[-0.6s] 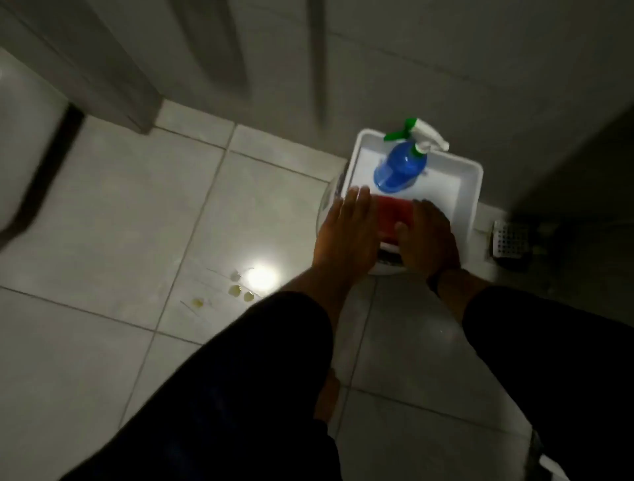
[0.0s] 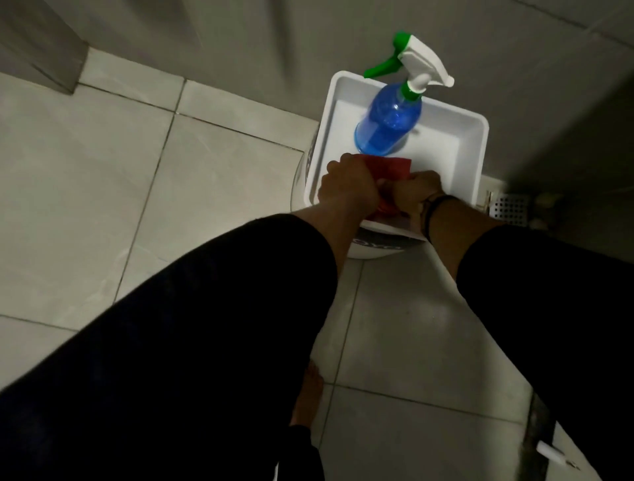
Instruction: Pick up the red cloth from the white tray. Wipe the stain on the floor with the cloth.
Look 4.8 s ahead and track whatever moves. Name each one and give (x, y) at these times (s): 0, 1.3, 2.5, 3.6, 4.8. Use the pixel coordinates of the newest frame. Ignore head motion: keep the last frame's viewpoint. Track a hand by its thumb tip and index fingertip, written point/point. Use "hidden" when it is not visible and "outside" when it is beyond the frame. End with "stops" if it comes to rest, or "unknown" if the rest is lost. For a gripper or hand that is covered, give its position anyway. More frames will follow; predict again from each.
red cloth: (385, 181) (176, 234) (164, 344) (153, 346) (199, 370)
left hand: (378, 172)/(359, 168) (125, 372)/(97, 362) (132, 370)/(105, 357) stops
right hand: (373, 181)/(387, 184) (171, 242)/(165, 216) (172, 359)/(155, 338) (157, 362)/(134, 346) (196, 385)/(177, 372)

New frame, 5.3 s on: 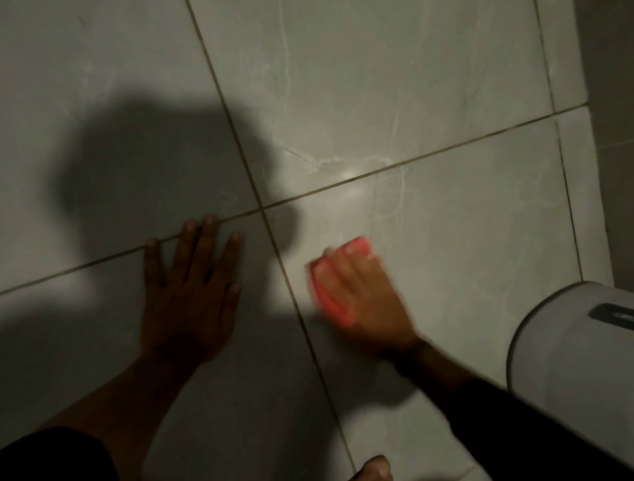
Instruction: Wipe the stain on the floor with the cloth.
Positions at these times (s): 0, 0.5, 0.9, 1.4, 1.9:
red cloth: (342, 280) (384, 158) (386, 264) (433, 328) outside
left hand: (232, 282)/(228, 232) (232, 282)/(227, 232) (232, 281)/(229, 232) (235, 285)/(230, 236) outside
right hand: (340, 275)/(344, 233) (357, 178)/(369, 133) (359, 278)/(376, 238) (391, 333)/(415, 312) outside

